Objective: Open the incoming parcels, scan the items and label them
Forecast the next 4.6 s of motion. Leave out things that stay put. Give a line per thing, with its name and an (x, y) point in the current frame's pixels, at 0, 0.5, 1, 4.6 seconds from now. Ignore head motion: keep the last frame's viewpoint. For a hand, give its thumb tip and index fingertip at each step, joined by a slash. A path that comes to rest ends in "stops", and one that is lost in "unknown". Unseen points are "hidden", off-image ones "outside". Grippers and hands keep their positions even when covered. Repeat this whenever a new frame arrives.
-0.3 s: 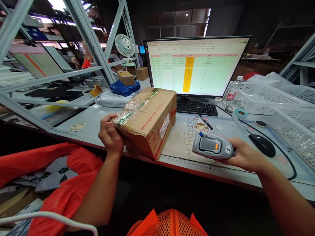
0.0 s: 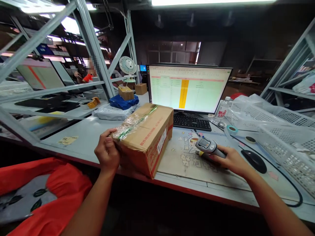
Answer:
large taped cardboard box: (144, 137) (145, 138) (142, 136) (119, 138)
gray barcode scanner: (208, 146) (219, 143) hidden (229, 156)
left hand: (109, 137)/(116, 130) (109, 138)/(115, 131) (107, 140)/(115, 129) (82, 147)/(72, 141)
right hand: (210, 155)/(209, 152) (219, 148)/(225, 147) (200, 128)/(203, 124) (195, 136)/(196, 144)

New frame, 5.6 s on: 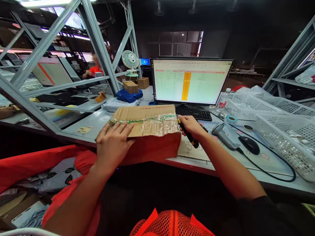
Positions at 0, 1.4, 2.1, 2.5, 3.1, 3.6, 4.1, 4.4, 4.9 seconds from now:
large taped cardboard box: (146, 131) (143, 132) (144, 134) (152, 137) (146, 135) (144, 127) (143, 129) (139, 132) (143, 138)
black and yellow utility knife: (188, 134) (170, 102) (213, 126) (205, 134) (196, 142) stops
left hand: (134, 135)/(133, 125) (140, 132)/(135, 134) (139, 134)/(132, 136) (138, 126)/(135, 128) (137, 127)/(129, 113) (127, 145)/(116, 143) (124, 157)/(121, 163) (117, 148)/(109, 149) (122, 167)/(144, 149)
right hand: (178, 115)/(180, 124) (161, 116)/(161, 119) (199, 126)/(199, 131) (194, 132)/(192, 130) (163, 108)/(166, 109) (161, 87)/(165, 93) (161, 88)/(164, 93) (151, 101)/(151, 102) (154, 127)/(151, 123)

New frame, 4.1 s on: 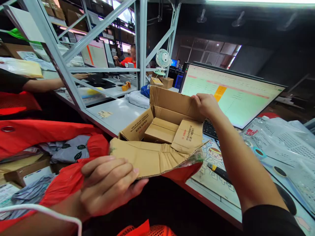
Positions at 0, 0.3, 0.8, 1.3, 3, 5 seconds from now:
large taped cardboard box: (165, 138) (165, 143) (161, 146) (163, 148) hidden hidden
left hand: (142, 169)/(139, 176) (141, 160)/(130, 154) (133, 173)/(162, 162) (125, 192)/(155, 176) unknown
right hand: (194, 97)/(194, 102) (187, 111)/(184, 112) (176, 137)/(171, 130) (210, 116)/(203, 128) unknown

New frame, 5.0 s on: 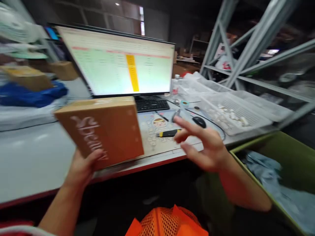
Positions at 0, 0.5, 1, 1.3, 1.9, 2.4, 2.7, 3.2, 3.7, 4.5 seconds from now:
black and yellow utility knife: (168, 134) (168, 134) (164, 130) (154, 118) (154, 116) (152, 119) (165, 134) (166, 137) (159, 130) (165, 141)
small brown cardboard box: hidden (122, 134) (120, 130) (120, 130) (120, 129) (120, 129) (113, 129) (103, 133) (115, 140) (115, 141)
right hand: (186, 145)/(178, 121) (170, 123)/(173, 116) (159, 131)/(159, 129) (147, 119)/(146, 114) (146, 117)/(148, 117) (146, 118)/(152, 123) (152, 126)/(156, 132) (153, 125)/(157, 131) (145, 117)/(147, 123) (146, 129)/(151, 136)

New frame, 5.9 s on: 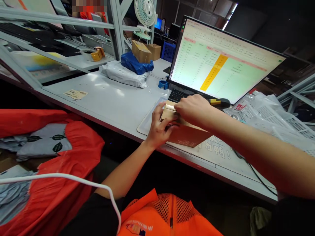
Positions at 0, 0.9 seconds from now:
left hand: (178, 125)/(175, 119) (185, 113)/(181, 109)

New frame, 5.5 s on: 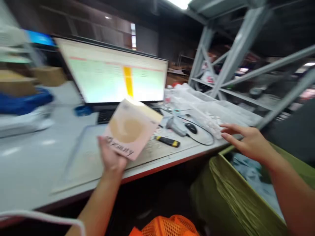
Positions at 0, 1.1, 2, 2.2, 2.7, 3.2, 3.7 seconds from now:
gray barcode scanner: (174, 125) (162, 121) (165, 126) (165, 128) (169, 132) hidden hidden
cream and pink product box: (132, 128) (129, 148) stops
left hand: (104, 130)/(121, 122) (147, 167)/(136, 157) (124, 169)/(115, 153) stops
right hand: (220, 133)/(216, 125) (163, 129)/(168, 129) (166, 130)/(167, 128) (167, 132)/(169, 126) (163, 118)/(164, 115) (142, 118)/(143, 113) (133, 116)/(136, 111)

